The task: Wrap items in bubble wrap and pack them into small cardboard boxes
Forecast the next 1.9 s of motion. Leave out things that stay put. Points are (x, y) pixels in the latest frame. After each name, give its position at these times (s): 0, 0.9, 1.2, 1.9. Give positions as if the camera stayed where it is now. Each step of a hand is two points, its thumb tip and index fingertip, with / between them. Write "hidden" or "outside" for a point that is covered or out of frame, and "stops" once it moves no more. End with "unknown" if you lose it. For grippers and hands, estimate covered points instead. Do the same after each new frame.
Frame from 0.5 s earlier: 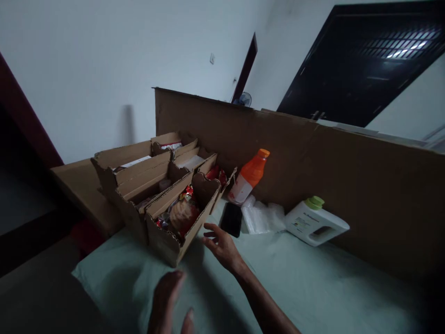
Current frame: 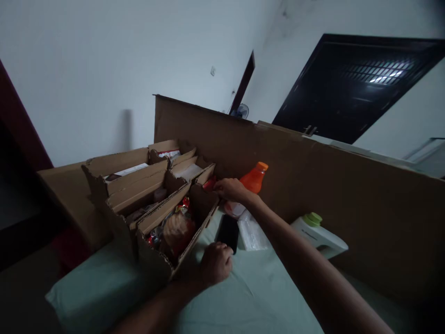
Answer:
right hand: (219, 191)/(214, 191) (273, 221)/(274, 234) (228, 185)/(225, 184) unknown

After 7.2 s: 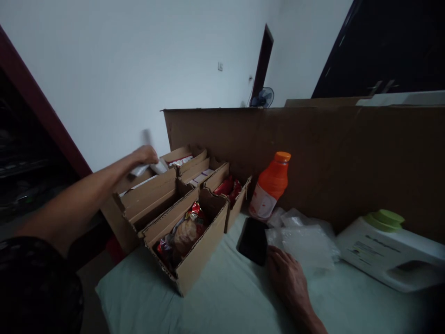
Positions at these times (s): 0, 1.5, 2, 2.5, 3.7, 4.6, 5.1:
folded piece of bubble wrap: hidden (351, 305) (351, 305) (351, 305) (338, 320) (336, 220) (324, 221)
right hand: (270, 256)/(263, 253) (296, 247)/(300, 234) (289, 250)/(287, 239) (290, 250)/(288, 239) outside/(361, 323) (359, 236)/(363, 223) (319, 331)/(308, 306)

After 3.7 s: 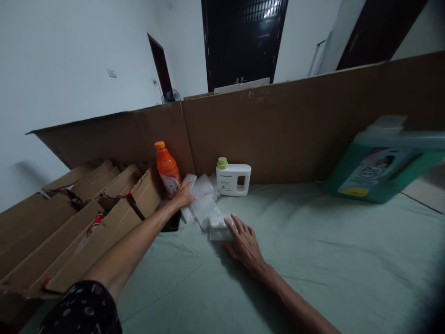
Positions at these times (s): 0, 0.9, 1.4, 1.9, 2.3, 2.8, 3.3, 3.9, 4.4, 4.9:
open cardboard box with red and clear snack bag: (90, 246) (90, 246) (90, 246) (90, 246) (88, 243) (94, 302) (181, 270) (247, 255) (256, 212) (255, 208)
folded piece of bubble wrap: (221, 228) (206, 172) (203, 176) stops
right hand: (227, 242)/(224, 222) (205, 175)/(208, 167) (209, 241)/(205, 232) (205, 247)/(202, 239) (204, 247)/(200, 239) outside/(160, 277) (210, 307)/(212, 276) (281, 297)/(279, 285) (276, 236)/(278, 225) (279, 238)/(280, 231)

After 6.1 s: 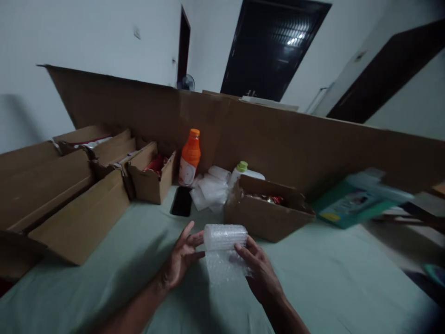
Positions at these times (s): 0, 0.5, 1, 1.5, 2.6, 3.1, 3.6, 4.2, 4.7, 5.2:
long rolled strip of bubble wrap: (225, 249) (232, 317) (238, 301) (230, 300) (247, 308) (235, 308) outside (230, 329) (218, 305) (221, 304)
left hand: (194, 246)/(192, 224) (215, 281)/(208, 260) (247, 313)/(253, 295) (185, 277)/(182, 250) (202, 298)/(202, 270) (181, 285)/(180, 282) (215, 252)/(222, 231) outside/(219, 331) (198, 324)/(199, 287) outside/(207, 303)
right hand: (239, 243)/(232, 235) (261, 311)/(245, 268) (259, 287)/(246, 273) (287, 302)/(272, 287) (311, 327)/(300, 303) (298, 320)/(295, 323) outside outside outside/(240, 324) outside

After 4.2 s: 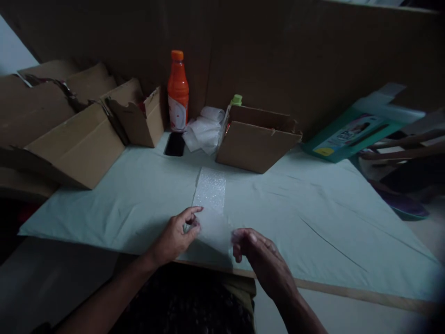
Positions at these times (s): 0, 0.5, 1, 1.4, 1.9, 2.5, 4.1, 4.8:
long rolled strip of bubble wrap: (212, 212) (208, 206) (208, 203) (208, 207) (208, 212) (210, 212) (216, 236) (239, 226)
left hand: (198, 229)/(204, 213) (190, 214)/(191, 195) (192, 220)/(195, 199) (188, 223)/(193, 207) (190, 231)/(199, 214) (187, 223)/(177, 205) (217, 235)/(216, 224) (243, 134)/(249, 133)
right hand: (252, 233)/(233, 238) (220, 230)/(222, 212) (213, 234)/(204, 230) (220, 234)/(217, 224) (216, 235)/(210, 228) (218, 226)/(214, 217) (227, 225)/(226, 225) (252, 226)/(251, 227)

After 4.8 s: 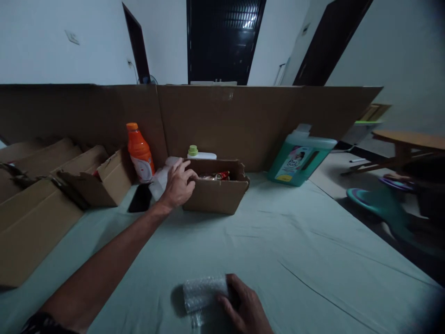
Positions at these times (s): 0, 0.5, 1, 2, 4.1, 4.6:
open cardboard box with red and clear snack bag: (214, 187) (190, 239) (180, 258) (181, 234) (330, 192) (328, 192)
long rolled strip of bubble wrap: (206, 294) (213, 282) (222, 266) (214, 237) hidden hidden
left hand: (191, 182)/(197, 180) (149, 268)/(163, 269) (130, 301)/(148, 303) (149, 275)/(143, 242) (213, 274)/(221, 256) (212, 277)/(220, 258)

